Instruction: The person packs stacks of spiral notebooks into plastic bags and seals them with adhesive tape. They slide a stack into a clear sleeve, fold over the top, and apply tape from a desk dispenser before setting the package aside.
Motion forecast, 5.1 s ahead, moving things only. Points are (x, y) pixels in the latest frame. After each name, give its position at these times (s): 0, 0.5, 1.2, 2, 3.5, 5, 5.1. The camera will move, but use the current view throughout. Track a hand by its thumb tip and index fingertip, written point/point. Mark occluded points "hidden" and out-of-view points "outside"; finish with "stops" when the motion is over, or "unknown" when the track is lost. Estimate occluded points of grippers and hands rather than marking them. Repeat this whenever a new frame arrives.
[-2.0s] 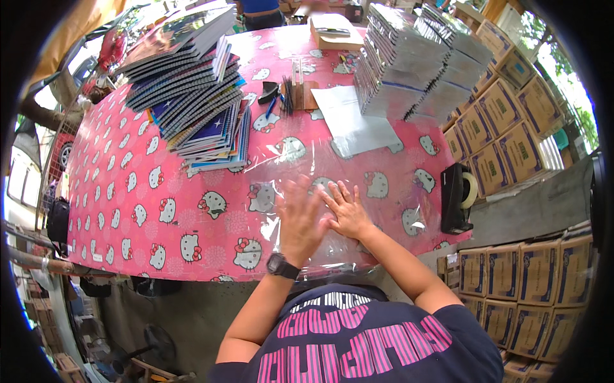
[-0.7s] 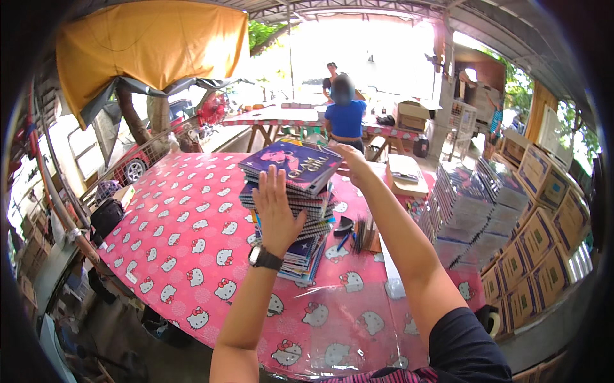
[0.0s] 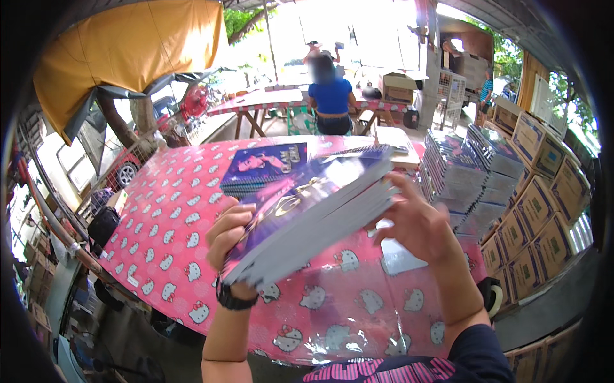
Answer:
bundle of Glam Girl spiral notebooks: (309, 213) (376, 310) (372, 329) (358, 310) stops
clear plastic wrapping sheet: (345, 311) (345, 311) (345, 311) (364, 315) (357, 317) (346, 313) (343, 314)
left hand: (280, 240)/(241, 226) (356, 330)/(341, 295) (355, 343)/(347, 317) (349, 306)/(340, 311) (356, 320)/(330, 299) (299, 329)/(294, 323) (294, 329)/(291, 321)
right hand: (409, 215)/(377, 174) (389, 333)/(401, 301) (378, 338)/(391, 311) (408, 309)/(420, 292) (379, 312)/(387, 298) (358, 311)/(372, 289) (356, 311)/(369, 288)

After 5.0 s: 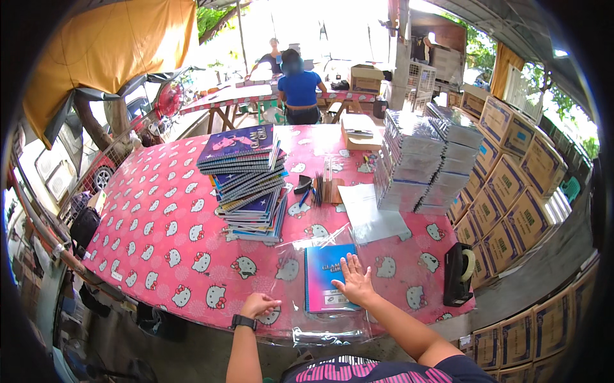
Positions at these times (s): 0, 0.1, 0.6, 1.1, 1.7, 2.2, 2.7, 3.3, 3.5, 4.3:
clear plastic wrapping sheet: (321, 285) (319, 286) (329, 286) (329, 284) (336, 285) (336, 288) (334, 287) (337, 290) (340, 292) (335, 290)
piece of clear adhesive tape: hidden hidden hidden hidden hidden hidden hidden hidden (472, 290) (396, 271)
left hand: (278, 304)/(273, 300) (272, 304)/(270, 297) (334, 300)/(334, 281) (298, 231)/(281, 221) (312, 278)/(313, 263) (320, 287)/(312, 261) (333, 286)/(335, 266) (339, 286)/(338, 263) stops
right hand: (332, 281)/(344, 259) (330, 281)/(341, 258) (321, 277)/(329, 275) (322, 273)/(325, 276) (336, 277)/(334, 279) (343, 296)/(337, 261) (334, 297)/(333, 257) (420, 301)/(420, 300) (474, 288)/(475, 291) (391, 274)/(391, 281)

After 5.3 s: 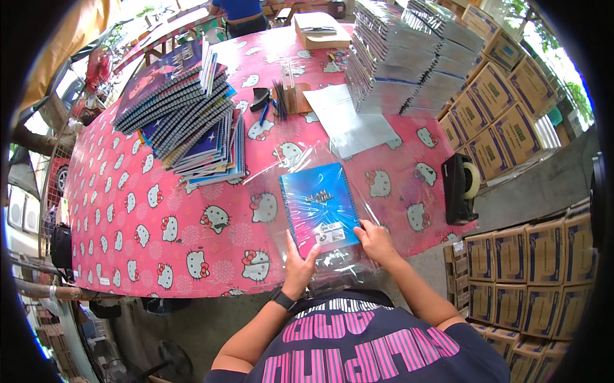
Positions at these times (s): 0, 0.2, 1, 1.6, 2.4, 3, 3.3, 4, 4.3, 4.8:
piece of clear adhesive tape: hidden hidden hidden hidden hidden hidden (472, 201) (358, 183) (307, 172) hidden
left hand: (316, 246)/(288, 230) (288, 197)/(274, 187) (293, 175)/(294, 177) (298, 172)/(297, 171) (296, 179)/(282, 183) (310, 194)/(307, 180) (309, 192)/(307, 177) (310, 191)/(309, 178) (308, 191)/(307, 178) (282, 197)/(272, 191)
right hand: (355, 228)/(360, 220) (354, 178)/(356, 170) (327, 163)/(327, 170) (306, 176)/(317, 179) (303, 174)/(302, 168) (442, 188)/(445, 182) (470, 205)/(471, 210) (358, 185)/(358, 190) (308, 172)/(326, 164) (356, 224)/(355, 221)

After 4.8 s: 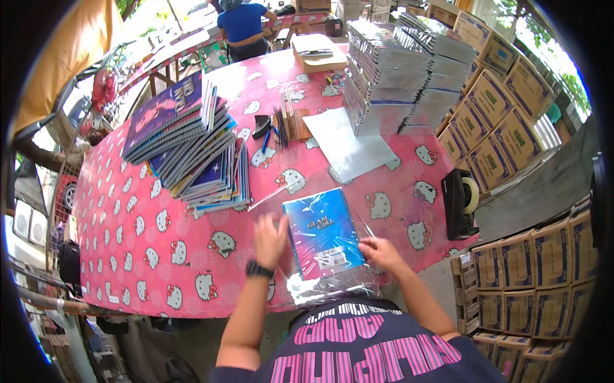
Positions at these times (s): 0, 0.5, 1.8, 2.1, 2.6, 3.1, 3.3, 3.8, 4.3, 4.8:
bundle of Glam Girl spiral notebooks: (322, 234) (314, 185) (316, 199) (314, 208) (316, 210) (316, 211) (314, 211) (308, 212) (318, 213) (315, 210)
clear plastic wrapping sheet: (325, 239) (316, 189) (318, 194) (312, 198) (319, 203) (318, 204) (316, 205) (307, 207) (317, 208) (315, 206)
left hand: (287, 222)/(278, 216) (307, 208)/(284, 180) (331, 237)/(321, 221) (306, 231)/(294, 207) (300, 172)/(303, 148) (293, 147)/(296, 124) (296, 246)/(306, 225) (270, 223)/(266, 208) (329, 239)/(337, 224) (312, 237)/(307, 229)
right hand: (358, 246)/(358, 243) (338, 204)/(342, 163) (349, 229)/(336, 207) (348, 234)/(327, 214) (350, 237)/(325, 216) (349, 238)/(324, 216) (345, 235)/(319, 216) (348, 236)/(318, 219) (350, 242)/(318, 224) (350, 243)/(315, 224)

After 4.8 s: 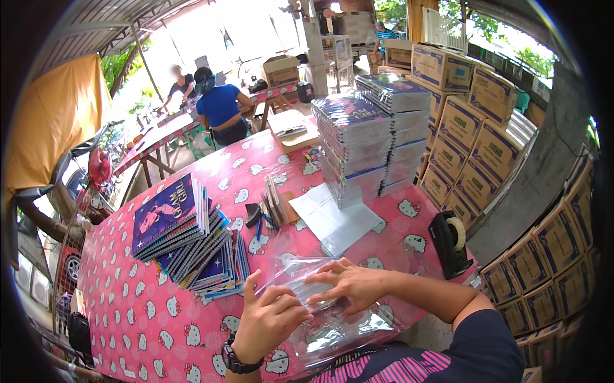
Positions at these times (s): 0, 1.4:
left hand: (306, 318)/(300, 313) (321, 333)/(311, 296)

